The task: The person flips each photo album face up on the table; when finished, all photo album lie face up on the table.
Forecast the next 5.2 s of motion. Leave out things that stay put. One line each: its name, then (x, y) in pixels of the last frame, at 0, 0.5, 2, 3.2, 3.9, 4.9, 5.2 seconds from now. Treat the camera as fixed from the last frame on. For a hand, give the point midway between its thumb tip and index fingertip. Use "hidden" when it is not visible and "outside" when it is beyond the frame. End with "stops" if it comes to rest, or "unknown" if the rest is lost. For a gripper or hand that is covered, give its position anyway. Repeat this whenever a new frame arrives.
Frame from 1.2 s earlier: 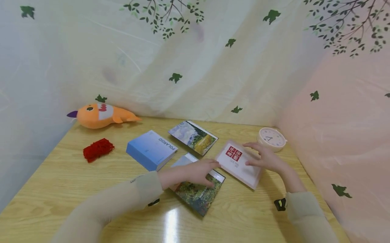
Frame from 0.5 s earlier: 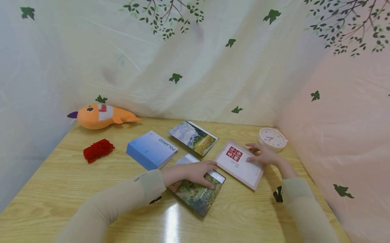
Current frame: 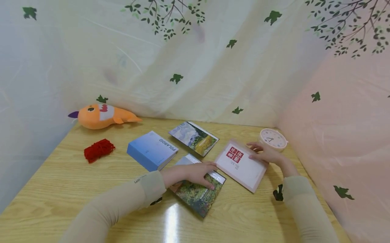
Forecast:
pink photo album with red square emblem: (243, 165) (243, 165) (241, 160) (240, 151) (240, 153) (238, 157) (237, 159)
right hand: (248, 150) (248, 149) (246, 148) (240, 139) (239, 146) (241, 155) (247, 162)

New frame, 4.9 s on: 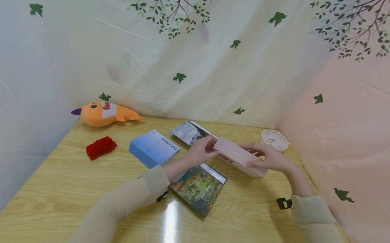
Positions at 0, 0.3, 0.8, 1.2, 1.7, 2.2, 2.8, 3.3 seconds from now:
left hand: (220, 149) (219, 151) (216, 152) (215, 153) (214, 152) (217, 156) (218, 158) (214, 163)
right hand: (244, 155) (249, 162) (245, 165) (243, 165) (242, 164) (240, 166) (238, 165) (235, 170)

